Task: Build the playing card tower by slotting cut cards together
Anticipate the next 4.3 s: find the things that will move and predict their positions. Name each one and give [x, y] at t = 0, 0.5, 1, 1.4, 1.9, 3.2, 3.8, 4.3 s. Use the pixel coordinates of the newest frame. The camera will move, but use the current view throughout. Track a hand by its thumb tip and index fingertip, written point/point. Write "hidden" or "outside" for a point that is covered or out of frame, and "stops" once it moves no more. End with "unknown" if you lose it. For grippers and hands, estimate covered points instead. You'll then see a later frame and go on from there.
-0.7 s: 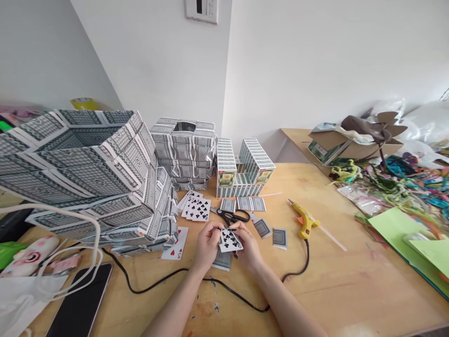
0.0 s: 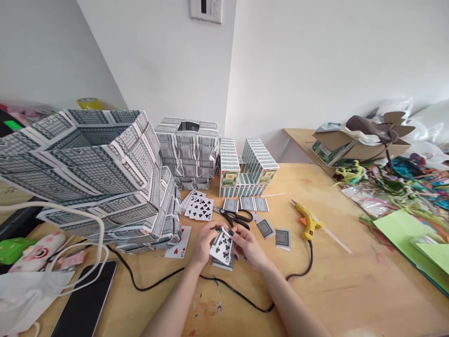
ten of clubs card folded with a second card: [222, 246] [225, 238] [229, 237] [231, 239] [228, 223] [226, 235] [225, 237] [228, 241]
left hand: [218, 232]/[225, 232] [226, 227]/[226, 230] [226, 229]/[227, 236] [228, 231]/[230, 231] [221, 226]/[221, 229] [217, 232]/[223, 231] stops

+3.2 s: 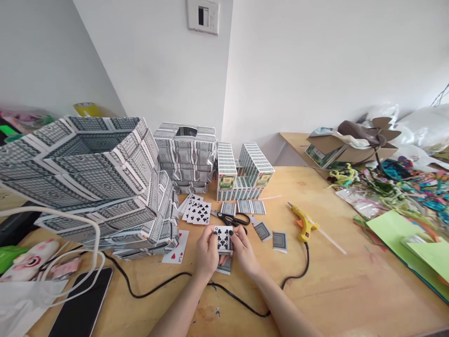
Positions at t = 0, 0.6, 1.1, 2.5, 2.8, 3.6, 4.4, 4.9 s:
left hand: [215, 235]/[221, 234] [215, 236]/[220, 233] [217, 238]/[220, 238] [221, 232]/[218, 240] [224, 233]/[220, 241] [215, 226]/[214, 233] [219, 234]/[225, 223] [216, 233]/[222, 225]
right hand: [230, 233]/[232, 236] [230, 234]/[230, 234] [232, 236]/[232, 236] [227, 240]/[225, 250] [227, 239]/[229, 252] [225, 241]/[223, 242] [231, 239]/[227, 238] [233, 242]/[230, 229]

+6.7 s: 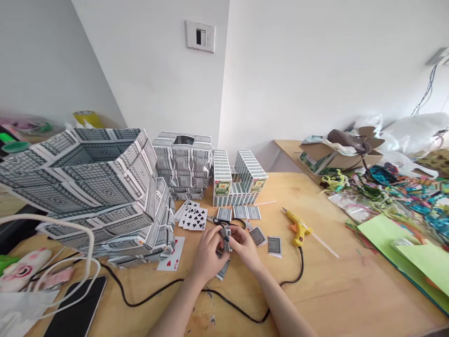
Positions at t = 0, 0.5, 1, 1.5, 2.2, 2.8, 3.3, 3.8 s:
left hand: [221, 250]/[226, 244] [224, 250]/[229, 234] [224, 252]/[231, 239] [223, 258]/[231, 246] [225, 243]/[228, 231] [219, 245]/[223, 224] [217, 244]/[224, 225] [219, 245]/[227, 228]
right hand: [228, 239]/[227, 230] [227, 241]/[227, 232] [227, 243]/[225, 234] [224, 248]/[219, 238] [226, 249]/[230, 230] [232, 234]/[229, 227] [230, 237]/[228, 233] [230, 237]/[232, 239]

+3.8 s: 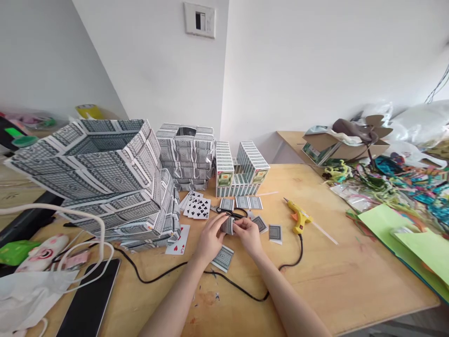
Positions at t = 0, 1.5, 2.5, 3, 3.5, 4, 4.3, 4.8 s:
ten of clubs card folded with a second card: [228, 226] [222, 227] [225, 203] stops
folded gray-backed card with white edges: [222, 258] [222, 258] [222, 243] [234, 215] stops
red hearts playing card: [178, 241] [178, 241] [178, 241] [178, 241] [178, 241] [178, 241] [178, 241] [203, 228]
left hand: [221, 232]/[229, 217] [211, 218]/[214, 215] [216, 228]/[217, 226] [214, 225]/[215, 230] [215, 227]/[216, 231] [213, 232]/[215, 224] [208, 240]/[202, 226] [209, 235]/[208, 225]
right hand: [232, 224]/[234, 226] [231, 227]/[231, 227] [227, 232]/[228, 236] [243, 218]/[243, 212] [259, 220]/[260, 223] [263, 218]/[266, 218] [263, 213]/[263, 215] [244, 220]/[243, 222]

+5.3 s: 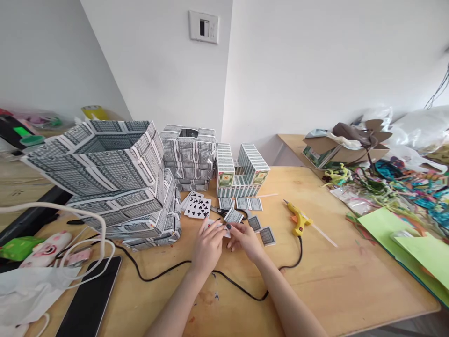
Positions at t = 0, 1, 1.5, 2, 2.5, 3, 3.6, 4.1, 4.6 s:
red hearts playing card: [217, 228] [231, 221] [225, 217] [225, 226] stops
nine of clubs playing card: [201, 208] [226, 209] [233, 219] [225, 226] stops
left hand: [219, 236]/[229, 232] [223, 237]/[229, 218] [225, 246]/[238, 239] [216, 227]/[217, 223] stops
right hand: [230, 227]/[227, 226] [238, 221]/[237, 221] [242, 219]/[241, 220] [236, 223]/[233, 223] [234, 225]/[232, 228] [232, 228]/[234, 235] stops

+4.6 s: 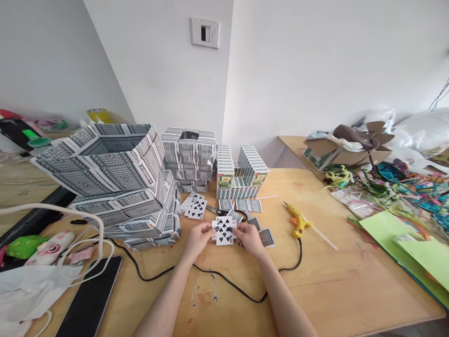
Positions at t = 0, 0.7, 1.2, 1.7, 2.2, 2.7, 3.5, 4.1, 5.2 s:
left hand: [218, 230]/[218, 227] [219, 231]/[222, 227] [222, 230]/[220, 229] [222, 230]/[217, 232] [217, 228]/[214, 236] [217, 229]/[213, 240] [215, 228]/[215, 237] [214, 225]/[213, 236] [221, 233]/[223, 236]

